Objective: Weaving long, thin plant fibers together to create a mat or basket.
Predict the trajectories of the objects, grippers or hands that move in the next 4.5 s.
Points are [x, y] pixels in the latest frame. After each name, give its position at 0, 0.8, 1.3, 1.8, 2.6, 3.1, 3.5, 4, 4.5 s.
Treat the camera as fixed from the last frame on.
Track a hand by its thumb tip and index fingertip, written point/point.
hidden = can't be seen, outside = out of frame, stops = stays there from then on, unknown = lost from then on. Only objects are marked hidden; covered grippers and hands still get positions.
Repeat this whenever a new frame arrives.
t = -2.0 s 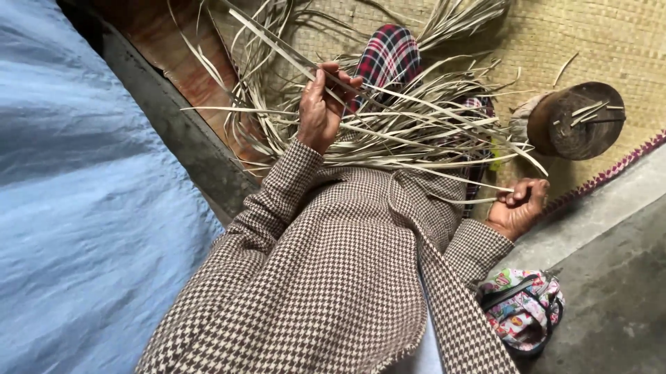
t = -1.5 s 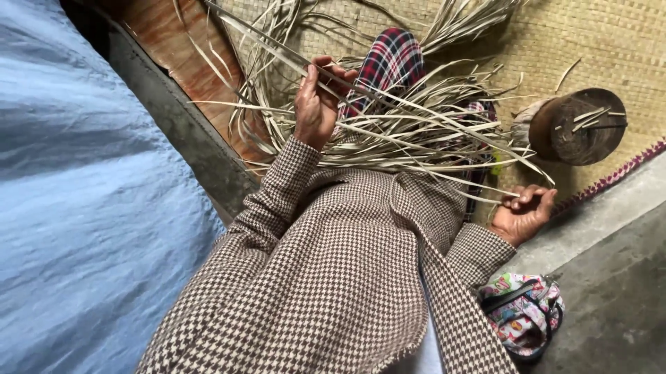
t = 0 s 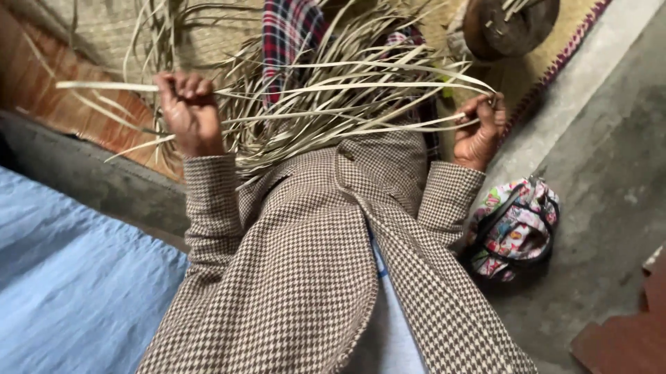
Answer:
small bunch of long fiber strips: [312, 88] [298, 94] [301, 94] [292, 101] [298, 97] [303, 99] [307, 105] [311, 107] [312, 106]
left hand: [151, 80]/[164, 79] [124, 88]/[140, 84] [117, 88]/[132, 86] [118, 91]/[132, 92] [142, 87]/[156, 88] [133, 92]/[145, 91] [139, 99]/[150, 101] stops
right hand: [484, 100]/[489, 99] [457, 97]/[470, 85] [476, 93]/[482, 83] [478, 101]/[502, 83] [473, 99]/[469, 100] [469, 104]/[471, 96] [470, 105]/[474, 92] [477, 106]/[483, 96] [477, 109]/[481, 101]

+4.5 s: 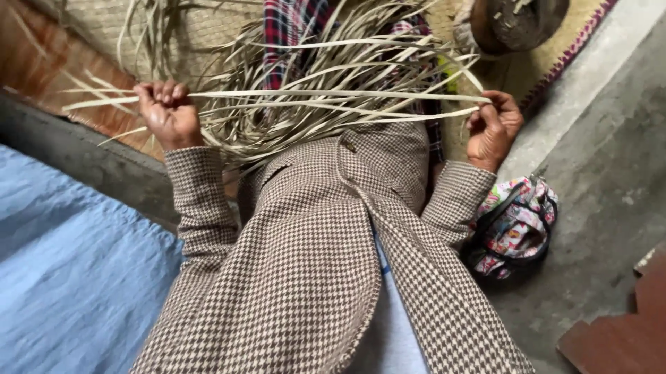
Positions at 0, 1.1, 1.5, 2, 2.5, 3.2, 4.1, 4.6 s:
small bunch of long fiber strips: [312, 98] [310, 96] [320, 82] [318, 173] [307, 116] [306, 125] [324, 125] [328, 124]
left hand: [135, 88]/[145, 91] [144, 85]/[158, 83] [183, 91]/[198, 97] [370, 176]/[383, 164] [352, 137]/[351, 123] [382, 122]/[364, 102] [386, 129]/[394, 124] [394, 140]/[399, 82]
right hand: [482, 103]/[487, 96] [494, 100]/[494, 98] [478, 131]/[487, 124] [497, 131]/[510, 130] [479, 92]/[466, 95] [454, 94]/[434, 93] [450, 116]/[454, 101] [442, 129]/[446, 119]

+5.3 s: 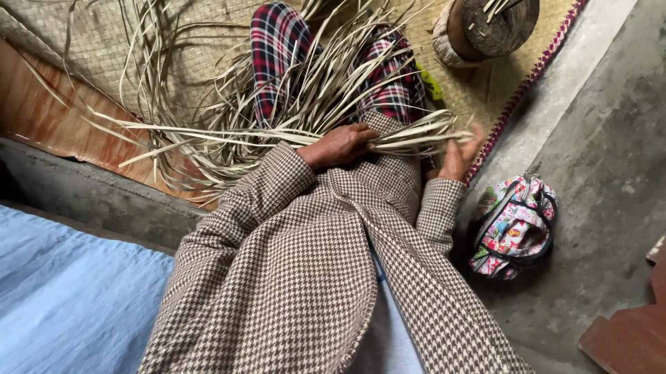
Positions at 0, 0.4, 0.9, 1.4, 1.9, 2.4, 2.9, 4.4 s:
small bunch of long fiber strips: [297, 137] [297, 139] [338, 146] stops
large bundle of dried plant fibers: [328, 85] [328, 85] [328, 85] [330, 81] [333, 84] [348, 91] [356, 97] [372, 92]
left hand: [375, 149]/[379, 139] [375, 150]/[379, 139] [361, 118]/[356, 125] [349, 123]/[347, 116] [326, 88]/[292, 68] [353, 126]/[339, 97] [347, 122]/[348, 108] [342, 115]/[347, 105]
right hand: [442, 129]/[477, 119] [404, 121]/[406, 99] [364, 121]/[372, 122] [360, 122]/[358, 120] [358, 130]/[364, 131] [352, 132]/[356, 124] [355, 81]/[358, 81] [535, 16]/outside

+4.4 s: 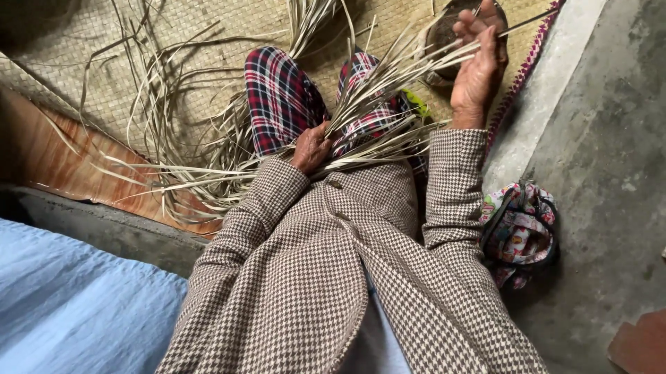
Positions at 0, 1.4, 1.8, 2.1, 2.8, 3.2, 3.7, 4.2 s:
large bundle of dried plant fibers: [352, 109] [341, 116] [347, 114] [341, 114] [333, 115] [329, 114] [336, 115] [326, 115]
left hand: [334, 136]/[338, 126] [340, 134]/[336, 130] [338, 136]/[335, 132] [336, 133]/[332, 132] [334, 128]/[330, 138] [347, 149]/[337, 135] stops
right hand: [488, 33]/[485, 7] [517, 28]/[493, 33] [463, 38]/[426, 41] [382, 86]/[376, 79] [372, 86]/[363, 95] [369, 85]/[361, 94] [408, 64]/[394, 76] [363, 97]/[359, 98]

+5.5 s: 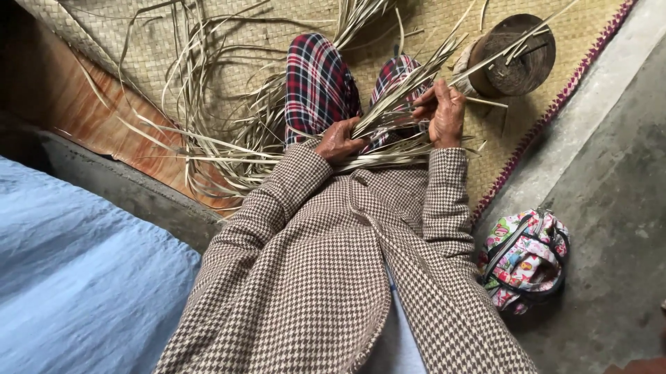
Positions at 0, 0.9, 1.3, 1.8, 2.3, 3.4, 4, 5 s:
large bundle of dried plant fibers: [377, 114] [315, 120] stops
single thin fiber strip: [479, 68] [454, 73] [450, 70] [460, 65] [509, 48] hidden hidden hidden
left hand: [375, 148]/[370, 137] [309, 102]/[308, 104] [281, 121]/[280, 117] [281, 126]/[282, 138] [278, 127]/[281, 135] stops
right hand: [444, 79]/[427, 96] [408, 93]/[396, 97] [403, 96]/[393, 97] [410, 86]/[400, 93] [457, 61]/[445, 69] [452, 57]/[449, 55] [382, 94]/[382, 86] [374, 81]/[365, 95]

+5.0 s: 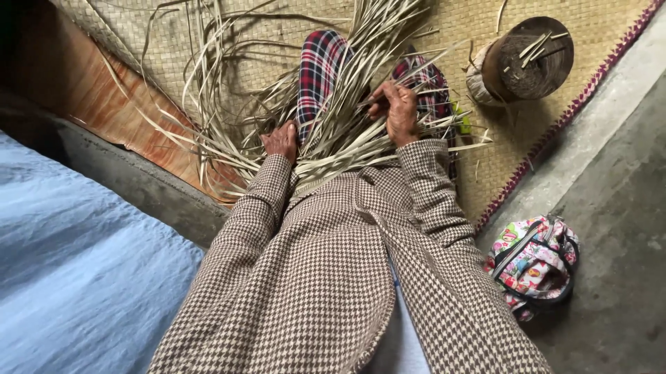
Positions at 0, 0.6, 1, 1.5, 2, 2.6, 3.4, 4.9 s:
single thin fiber strip: [401, 81] [509, 57] hidden hidden hidden hidden hidden hidden
single thin fiber strip: hidden hidden hidden hidden hidden hidden [403, 78] [532, 85]
right hand: [390, 79]/[379, 93] [553, 32]/[530, 45] [386, 81]/[385, 85] [359, 112]/[353, 108] [369, 97]/[363, 101] [378, 85]/[377, 82] [394, 85]/[398, 91] outside

